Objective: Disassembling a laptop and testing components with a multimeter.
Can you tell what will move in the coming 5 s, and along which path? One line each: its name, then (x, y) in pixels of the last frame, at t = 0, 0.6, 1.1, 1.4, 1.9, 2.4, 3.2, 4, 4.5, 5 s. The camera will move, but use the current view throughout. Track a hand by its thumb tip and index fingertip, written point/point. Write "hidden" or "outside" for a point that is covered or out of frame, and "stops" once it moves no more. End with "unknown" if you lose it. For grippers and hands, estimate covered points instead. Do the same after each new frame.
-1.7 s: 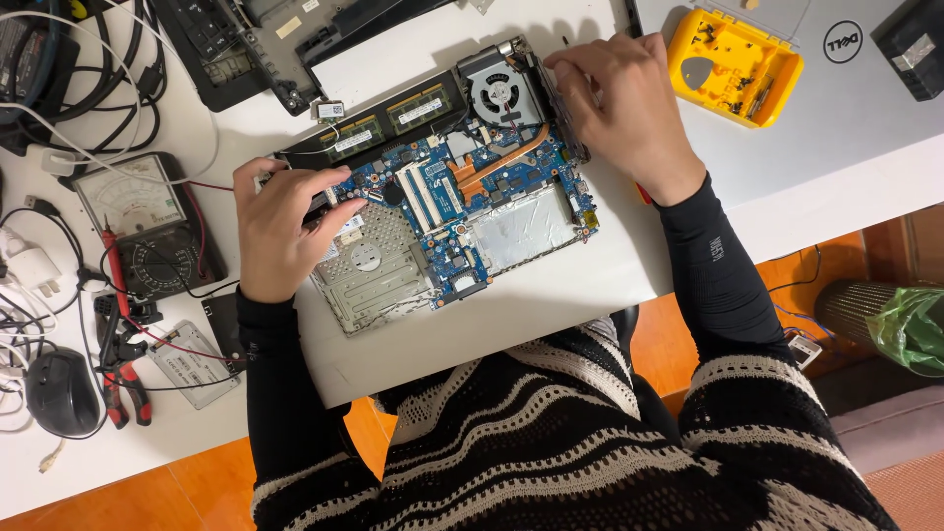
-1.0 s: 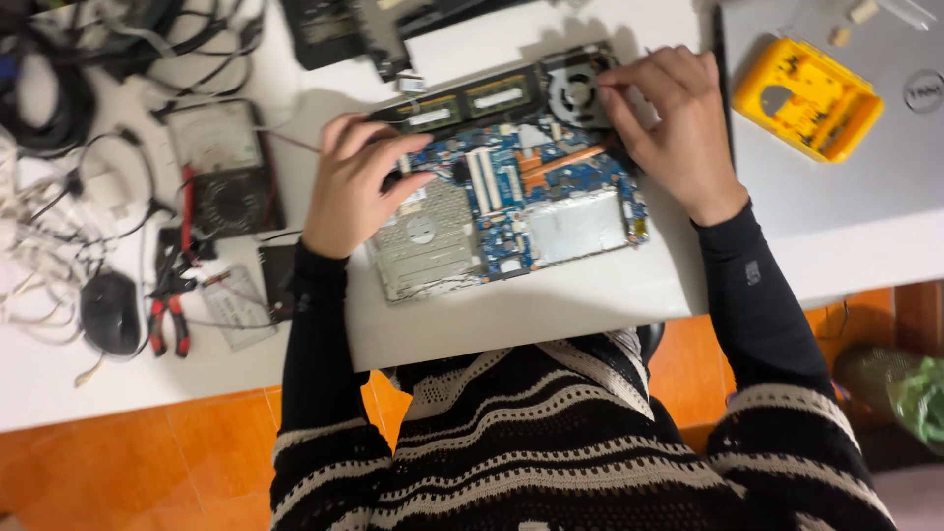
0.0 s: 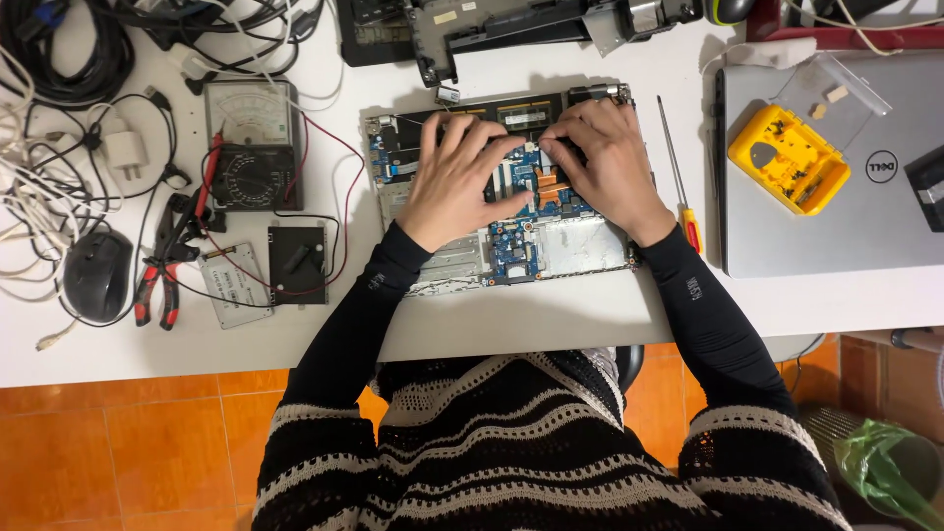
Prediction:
left hand: (529, 199)/(514, 141) (530, 196)/(515, 146) (528, 194)/(516, 144) (530, 193)/(517, 142) (530, 193)/(518, 141) (531, 195)/(517, 142) (530, 196)/(516, 140) (529, 193)/(518, 131) (551, 164)/(553, 134) (561, 161)/(560, 145)
right hand: (545, 147)/(551, 137) (550, 149)/(554, 139) (547, 144)/(553, 136) (549, 143)/(554, 135) (552, 144)/(559, 135) (553, 146)/(558, 134) (557, 142)/(561, 132) (571, 130)/(567, 115) (620, 102)/(616, 86) (627, 95)/(622, 75)

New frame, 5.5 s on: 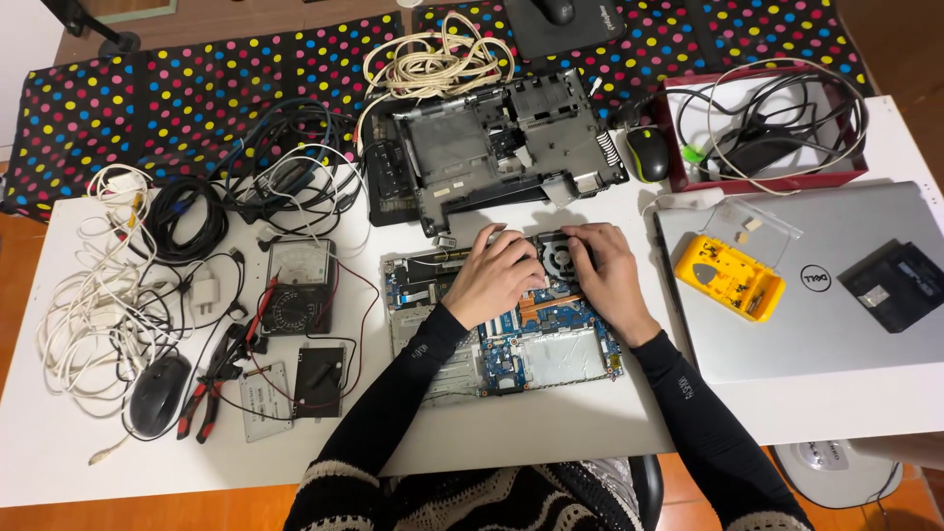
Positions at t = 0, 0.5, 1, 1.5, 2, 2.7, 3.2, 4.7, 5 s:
left hand: (540, 285)/(533, 280) (540, 290)/(531, 283) (536, 288)/(529, 282) (532, 285)/(530, 281) (522, 286)/(528, 282) (524, 283)/(529, 280) (527, 280)/(528, 278) (555, 327)/(545, 264) (555, 325)/(545, 266)
right hand: (573, 244)/(566, 229) (571, 274)/(567, 247) (563, 292)/(562, 254) (562, 292)/(559, 255) (561, 291)/(559, 254) (563, 290)/(558, 254) (562, 289)/(558, 254) (564, 290)/(566, 280) (564, 294)/(565, 283)

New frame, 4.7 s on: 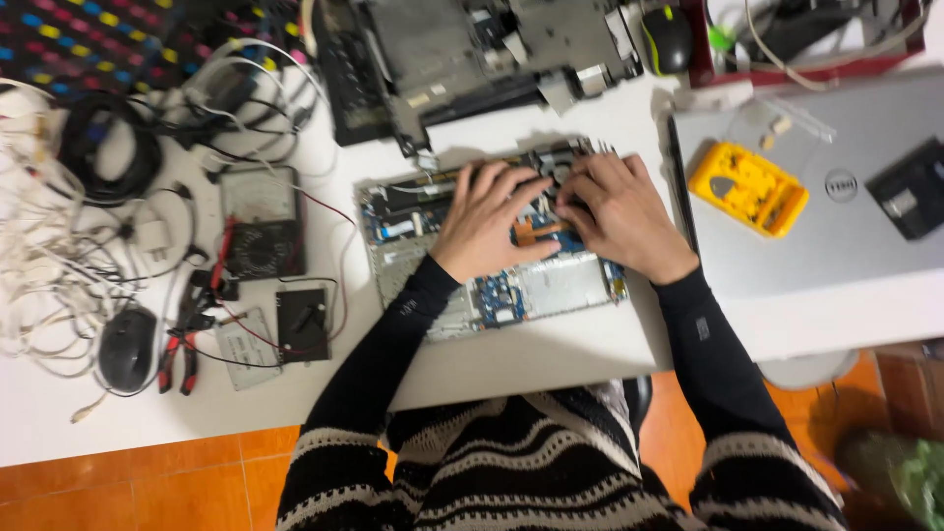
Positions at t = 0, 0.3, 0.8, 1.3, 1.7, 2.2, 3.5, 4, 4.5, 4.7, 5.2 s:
left hand: (555, 256)/(543, 184) (555, 254)/(544, 187) (556, 254)/(552, 196) (554, 256)/(550, 197) (554, 254)/(541, 169) (546, 267)/(536, 166) (526, 258)/(529, 162) (533, 257)/(528, 167) (537, 257)/(525, 161) (538, 257)/(522, 155) (520, 283)/(483, 160)
right hand: (566, 214)/(569, 203) (566, 219)/(567, 206) (567, 213)/(569, 206) (572, 210)/(566, 202) (570, 208)/(571, 199) (610, 149)/(609, 141) (615, 143)/(623, 127) (600, 149)/(608, 139) (586, 165)/(590, 148) (591, 166)/(584, 155) (592, 166)/(580, 160)

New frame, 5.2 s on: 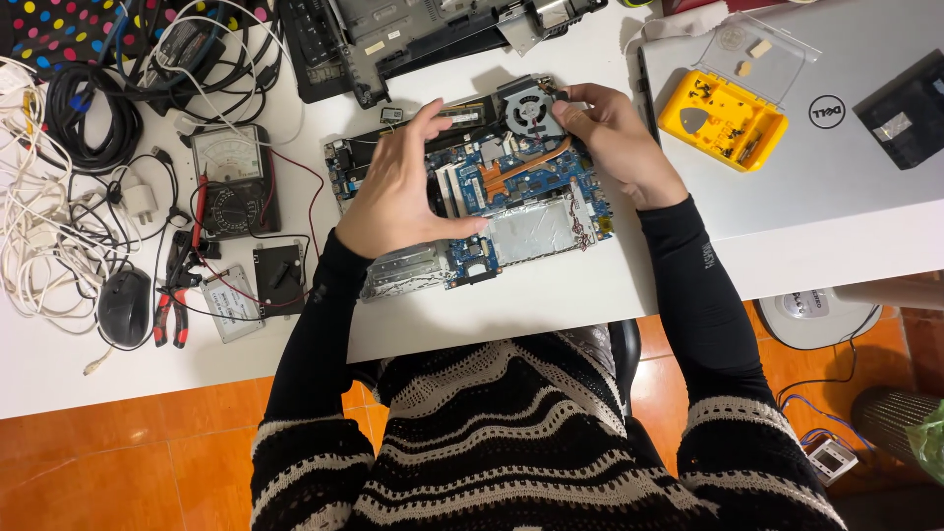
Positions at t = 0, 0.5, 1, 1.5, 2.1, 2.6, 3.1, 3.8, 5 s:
blue laptop motherboard with cooling fan: (494, 178) (504, 183) (513, 183) (508, 169) (501, 169) (495, 150) (477, 125) (458, 99) (496, 146)
left hand: (482, 234)/(434, 102) (450, 263)/(399, 157) (437, 247)/(405, 170) (422, 188)/(400, 156) (411, 191)/(414, 186) (410, 182)/(397, 170) (389, 167)/(387, 154) (352, 155)/(387, 144) (421, 211)/(442, 187)
right hand: (555, 107)/(548, 104) (567, 107)/(562, 103) (576, 104)/(567, 96) (578, 93)/(575, 59) (580, 95)/(548, 95) (558, 124)/(556, 87) (555, 131)/(573, 126) (570, 104)/(549, 132) (582, 137)/(591, 129)

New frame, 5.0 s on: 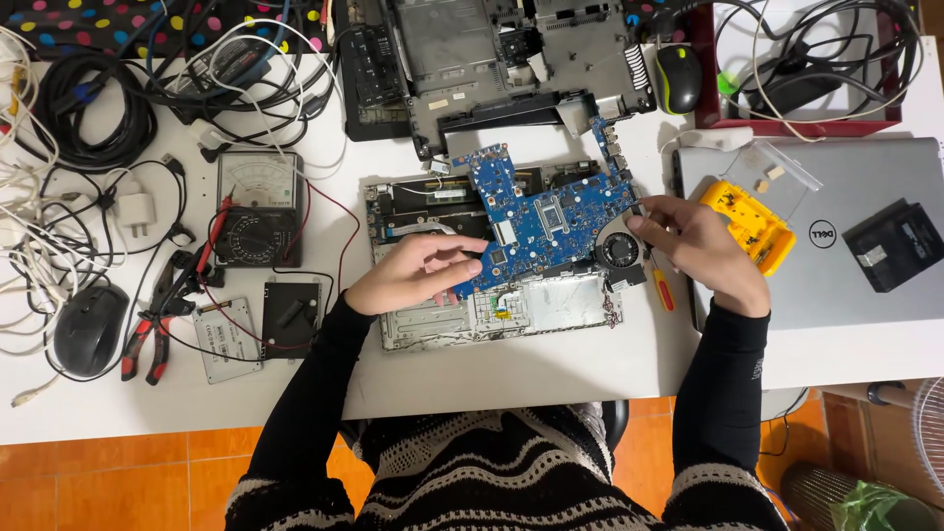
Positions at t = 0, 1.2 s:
blue laptop motherboard with cooling fan: (549, 217) (520, 225)
left hand: (474, 271)/(489, 247) (445, 282)/(457, 260)
right hand: (630, 224)/(633, 215) (599, 240)/(606, 221)

